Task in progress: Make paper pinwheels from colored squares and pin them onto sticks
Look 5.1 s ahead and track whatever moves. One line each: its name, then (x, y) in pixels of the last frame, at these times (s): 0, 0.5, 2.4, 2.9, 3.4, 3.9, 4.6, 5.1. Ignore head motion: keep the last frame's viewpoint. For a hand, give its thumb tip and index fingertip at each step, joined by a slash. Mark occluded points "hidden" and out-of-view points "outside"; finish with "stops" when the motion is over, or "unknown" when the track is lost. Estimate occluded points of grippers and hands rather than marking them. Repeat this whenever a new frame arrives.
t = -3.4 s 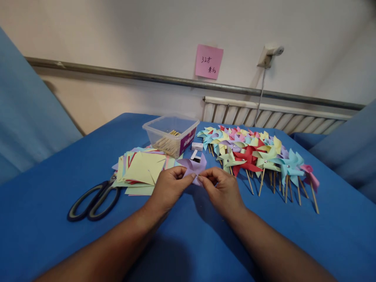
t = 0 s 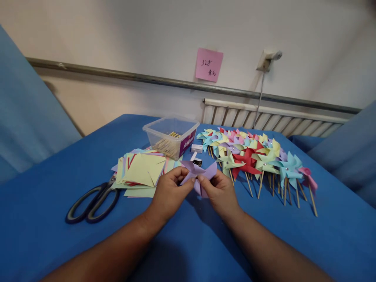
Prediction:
purple paper pinwheel: (198, 175) (196, 175) (204, 191) (203, 192) (203, 191) (194, 175) (192, 171) (193, 172)
left hand: (198, 179)/(195, 179) (197, 177)/(195, 180) (203, 192)/(202, 195) (203, 196)/(206, 192) (201, 195)/(204, 194) (198, 178)/(195, 184) (195, 174)/(194, 180) (195, 174)/(194, 180)

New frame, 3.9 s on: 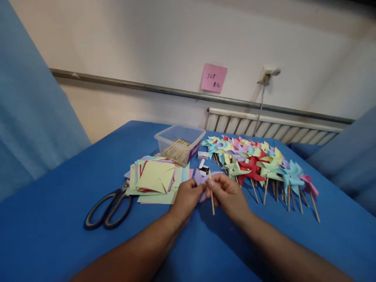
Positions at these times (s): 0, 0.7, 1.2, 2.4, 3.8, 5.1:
right hand: (209, 179)/(207, 183) (208, 189)/(205, 194) (208, 191)/(206, 196) (206, 192)/(211, 196) stops

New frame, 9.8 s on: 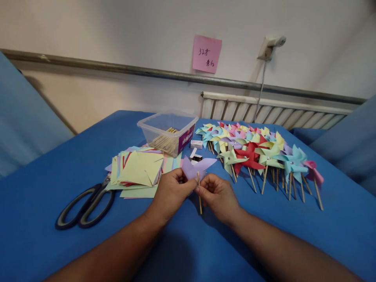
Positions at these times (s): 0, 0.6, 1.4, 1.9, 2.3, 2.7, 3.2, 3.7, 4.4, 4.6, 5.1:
purple paper pinwheel: (196, 168) (195, 168) (189, 165) (190, 164) (190, 165) (189, 166) (192, 164) (200, 160) (192, 166) stops
wooden stick: (199, 193) (198, 194) (194, 189) (195, 188) (196, 187) (196, 187) (198, 182) (201, 181) (195, 191) (193, 187) (194, 185)
left hand: (201, 178)/(198, 177) (201, 179)/(198, 178) (194, 169)/(193, 171) (195, 169)/(193, 171) (193, 168)/(193, 172) (192, 167)/(191, 171) (190, 165)/(190, 176) (183, 160)/(182, 157) (190, 166)/(188, 168) (189, 165)/(187, 168) (189, 165)/(190, 167)
right hand: (195, 188)/(202, 192) (194, 188)/(202, 193) (191, 190)/(194, 195) (191, 189)/(196, 195) (193, 188)/(198, 195) (194, 190)/(198, 196) (197, 184)/(198, 192) (198, 178)/(196, 185) (191, 187)/(190, 194) (190, 190)/(193, 192) (192, 187)/(194, 193)

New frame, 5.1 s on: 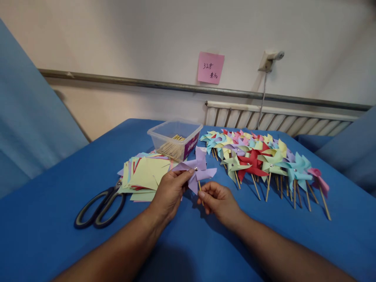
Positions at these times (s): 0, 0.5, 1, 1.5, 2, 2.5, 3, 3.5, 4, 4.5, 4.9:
purple paper pinwheel: (196, 170) (196, 173) (200, 178) (200, 180) (201, 180) (201, 182) (201, 182) (204, 182) (205, 184) (201, 187) (201, 189)
wooden stick: (200, 189) (199, 193) (201, 203) (200, 204) (202, 205) (202, 206) (200, 207) (192, 207) (192, 207) (189, 210) (191, 211)
left hand: (196, 170)/(196, 172) (198, 171)/(201, 170) (202, 178)/(204, 176) (201, 177)/(204, 178) (203, 179)/(206, 183) (204, 179)/(207, 177) (204, 177)/(207, 178) (207, 182)/(210, 176) (209, 184)/(212, 178) (211, 186)/(210, 184) (210, 186)/(210, 184)
right hand: (198, 191)/(200, 197) (197, 195)/(199, 200) (201, 190)/(204, 189) (204, 186)/(207, 186) (207, 183)/(208, 187) (202, 188)/(208, 186) (208, 184)/(206, 189) (213, 180)/(216, 185) (209, 184)/(216, 187) (213, 185)/(205, 171) (212, 186)/(205, 175)

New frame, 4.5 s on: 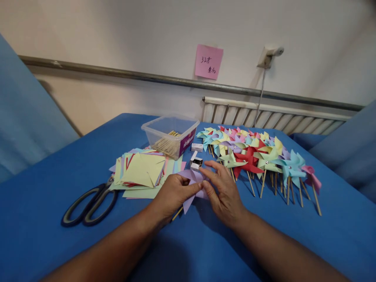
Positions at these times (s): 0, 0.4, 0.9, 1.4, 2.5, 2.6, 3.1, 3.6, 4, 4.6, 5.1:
purple paper pinwheel: (196, 184) (195, 187) (192, 175) (197, 165) (197, 167) (197, 167) (194, 170) (194, 171) (195, 173) (195, 172) (192, 174)
wooden stick: (182, 208) (185, 209) (188, 200) (199, 189) (199, 193) (199, 193) (195, 192) (195, 192) (194, 193) (194, 194) (192, 197)
left hand: (206, 184)/(205, 182) (205, 184)/(205, 182) (195, 170)/(194, 175) (192, 169)/(194, 172) (195, 172)/(197, 170) (195, 172)/(198, 171) (194, 170)/(197, 170) (194, 170)/(197, 169) (195, 171)/(197, 171) (196, 172)/(201, 172) (191, 173)/(194, 172)
right hand: (207, 183)/(200, 168) (207, 183)/(200, 173) (183, 204)/(189, 201) (196, 189)/(195, 197) (196, 193)/(193, 202) (196, 192)/(194, 201) (191, 194)/(192, 199) (190, 196)/(192, 200) (189, 197)/(192, 202) (188, 198)/(192, 202) (188, 202)/(190, 205)

